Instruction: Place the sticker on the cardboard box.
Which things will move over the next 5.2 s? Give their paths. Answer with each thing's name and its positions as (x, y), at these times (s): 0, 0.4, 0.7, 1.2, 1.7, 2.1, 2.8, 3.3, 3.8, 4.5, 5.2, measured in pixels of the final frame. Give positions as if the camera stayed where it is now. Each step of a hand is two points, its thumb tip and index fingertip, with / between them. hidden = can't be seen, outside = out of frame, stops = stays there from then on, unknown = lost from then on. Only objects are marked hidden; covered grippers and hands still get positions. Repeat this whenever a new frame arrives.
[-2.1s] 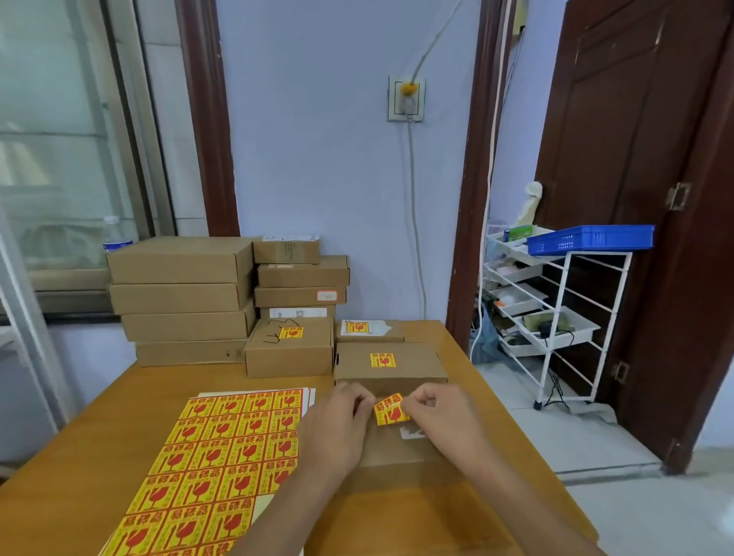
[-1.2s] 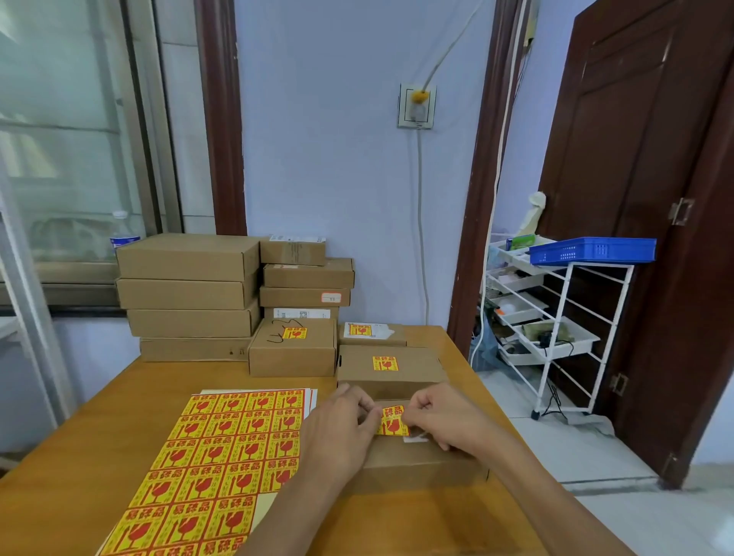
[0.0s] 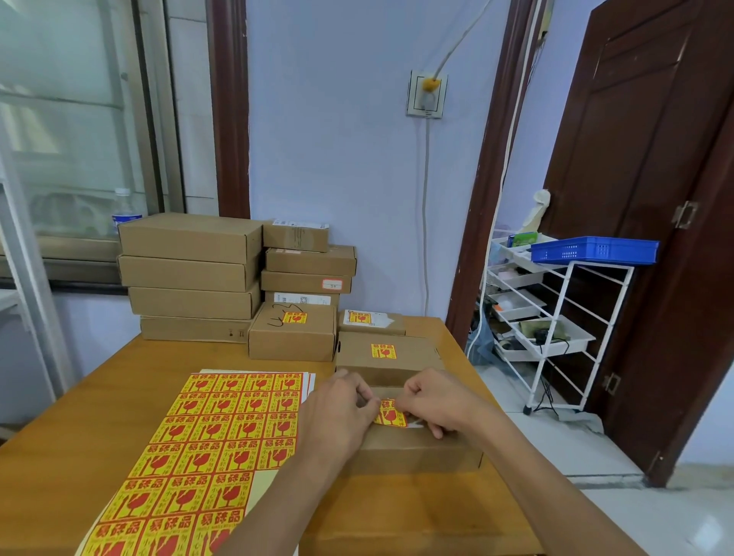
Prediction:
yellow fragile sticker: (391, 413) (390, 413) (390, 412) (389, 414) (391, 417) (385, 413) (389, 414) (391, 308) (399, 304) (396, 285) (375, 279)
cardboard box with torn label scrap: (405, 437) (405, 437) (405, 437) (405, 437) (405, 437) (405, 437) (401, 431) (403, 319) (409, 316) (403, 295) (383, 291)
flat cardboard box with fragile sticker: (389, 357) (389, 357) (389, 357) (389, 357) (389, 357) (389, 357) (389, 357) (389, 357) (408, 344) (415, 308) (368, 299)
small cardboard box marked 3-3-4: (370, 322) (370, 322) (370, 322) (370, 322) (370, 322) (370, 322) (370, 322) hidden hidden (394, 322) (384, 312)
left hand: (379, 390)/(371, 399) (378, 390)/(369, 398) (377, 388)/(368, 396) (377, 383)/(365, 382) (382, 395)/(371, 390) (389, 411)/(375, 393) (376, 413)/(346, 365) (364, 341)/(344, 299) (370, 341)/(354, 345) (391, 312)/(369, 282) (387, 330)/(378, 325)
right hand: (398, 402)/(412, 411) (396, 404)/(409, 414) (396, 405)/(409, 413) (400, 404)/(412, 413) (387, 401)/(414, 413) (386, 419)/(417, 424) (433, 422)/(447, 389) (428, 350)/(452, 313) (437, 348)/(460, 308) (421, 318)/(439, 290) (422, 309)/(416, 296)

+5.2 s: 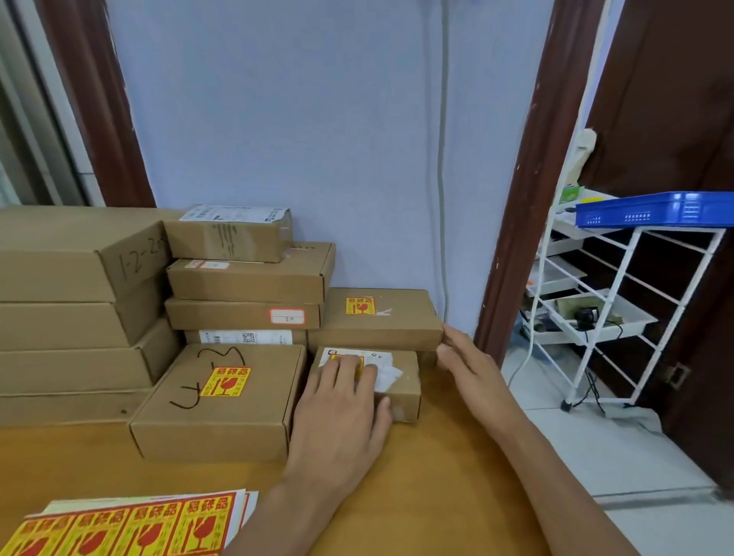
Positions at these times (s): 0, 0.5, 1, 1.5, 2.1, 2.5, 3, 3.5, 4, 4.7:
cardboard box with torn label scrap: (376, 318) (361, 340) stops
small cardboard box marked 3-3-4: (374, 382) (371, 377) (382, 344) (392, 299) (373, 293) stops
small taped box with shipping label: (228, 233) (228, 233) (228, 233) (228, 233) (228, 233) (228, 233) (228, 233) (270, 212) (410, 453) outside
left hand: (384, 397)/(369, 379) (371, 402)/(363, 385) (369, 399)/(368, 365) (376, 413)/(375, 396) (375, 413)/(370, 410) (375, 416)/(368, 414) (373, 409)/(364, 401) (368, 412)/(362, 393) outside/(258, 525) outside
right hand: (443, 344)/(432, 321) (382, 395)/(396, 367) (403, 375)/(416, 327) (410, 318)/(432, 272) (401, 340)/(384, 316) (378, 331)/(365, 308) (262, 258)/(283, 189) (298, 216)/(310, 195) (473, 506)/(465, 421) outside

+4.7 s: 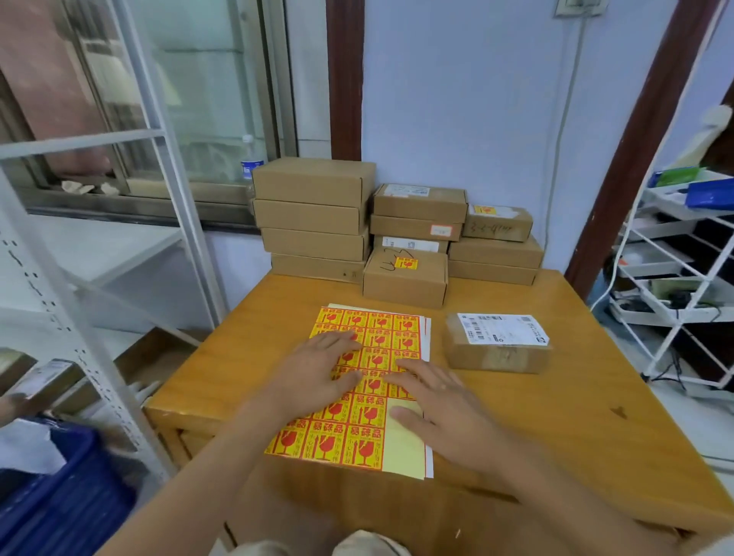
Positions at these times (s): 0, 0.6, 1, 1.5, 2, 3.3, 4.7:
yellow fragile sticker: hidden (415, 402) (415, 402) (417, 394) (418, 397) (417, 397) (437, 354)
left hand: (364, 371)/(363, 342) (400, 422)/(388, 359) (406, 428)/(393, 364) (406, 423)/(391, 364) (406, 424)/(393, 364) (407, 419)/(392, 366) (424, 315)/(429, 350)
right hand: (393, 404)/(383, 372) (394, 410)/(398, 400) (391, 411)/(405, 405) (399, 383)/(407, 392) (393, 400)/(404, 396) (389, 399)/(396, 401) (448, 340)/(452, 352)

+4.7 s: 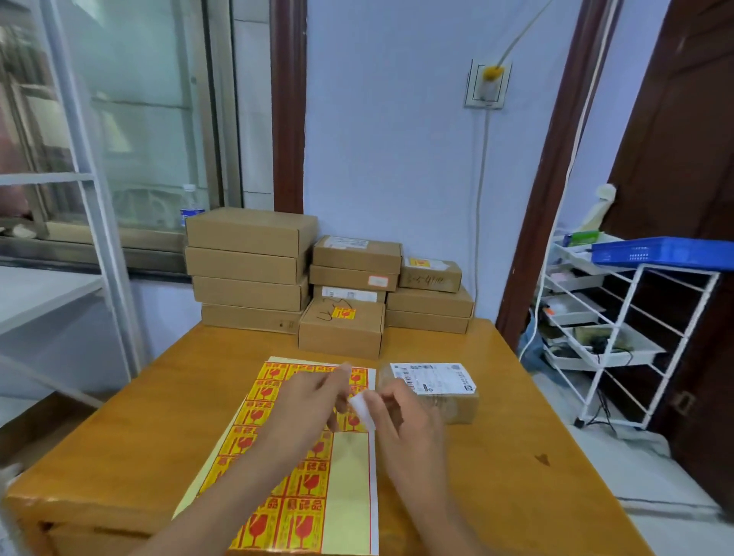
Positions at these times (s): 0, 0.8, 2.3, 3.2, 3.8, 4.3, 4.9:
small taped box with shipping label: (431, 391) (431, 391) (441, 365) (437, 366) (436, 368) (435, 367) (427, 366)
yellow fragile sticker: (360, 408) (369, 410) (449, 357) (437, 362) (435, 363) (433, 361) (423, 359)
left hand: (348, 366)/(354, 404) (366, 408)/(363, 381) (445, 387)/(439, 319) (431, 356)/(430, 330) (433, 363)/(424, 345) (429, 363)/(427, 346) (419, 353)/(421, 345)
right hand: (371, 392)/(376, 405) (379, 388)/(389, 394) (461, 343)/(462, 350) (445, 347)/(444, 355) (445, 349)/(448, 352) (445, 346)/(450, 327) (428, 363)/(426, 346)

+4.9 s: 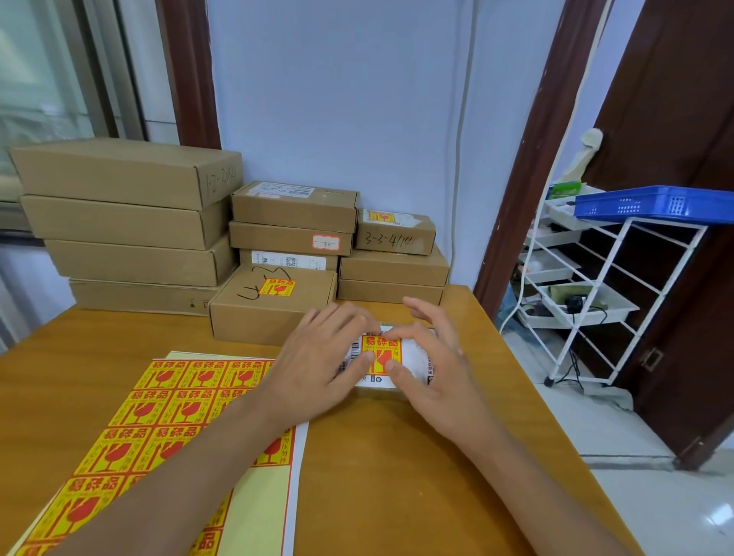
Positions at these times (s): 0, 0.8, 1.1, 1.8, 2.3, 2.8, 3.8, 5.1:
small taped box with shipping label: (388, 359) (389, 365) (390, 367) (390, 367) (390, 366) (389, 365) (388, 334) (373, 301)
yellow fragile sticker: (381, 354) (385, 352) (387, 350) (389, 348) (388, 347) (387, 346) (388, 320) (375, 289)
left hand: (374, 347)/(379, 334) (391, 375)/(386, 332) (388, 365)/(382, 342) (375, 348)/(379, 354) (378, 347)/(384, 347) (378, 348)/(382, 328) (335, 314)/(331, 306) (338, 330)/(330, 303)
right hand: (386, 359)/(385, 337) (392, 355)/(389, 338) (412, 345)/(398, 348) (413, 346)/(391, 351) (411, 345)/(393, 350) (398, 355)/(393, 339) (395, 359)/(411, 309) (386, 299)/(414, 266)

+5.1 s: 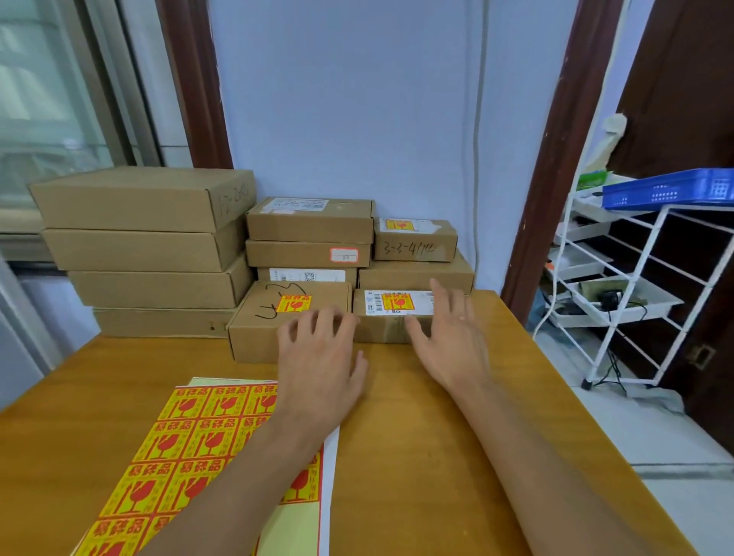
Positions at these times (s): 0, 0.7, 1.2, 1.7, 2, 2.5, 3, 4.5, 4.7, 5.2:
flat cardboard box marked 2-2: (311, 220) (309, 218) (363, 209) (454, 427) (479, 423) stops
yellow fragile sticker: hidden hidden hidden hidden hidden hidden (297, 516) (308, 438) (287, 433) (271, 453)
left hand: (363, 348)/(352, 320) (356, 360)/(351, 325) (352, 355)/(351, 346) (158, 425)/(158, 438) (218, 553)/(231, 479) (235, 555)/(234, 471) outside/(247, 471) (260, 514)/(274, 446) (232, 485)/(250, 471) (260, 432)/(265, 430)
right hand: (411, 312)/(438, 275) (340, 235)/(339, 196) (416, 247)/(410, 190) (530, 495)/(503, 440) (289, 503)/(279, 488) (256, 520)/(261, 489) (261, 525)/(267, 541) (332, 455)/(316, 440) (304, 497)/(287, 426) (292, 507)/(268, 458)

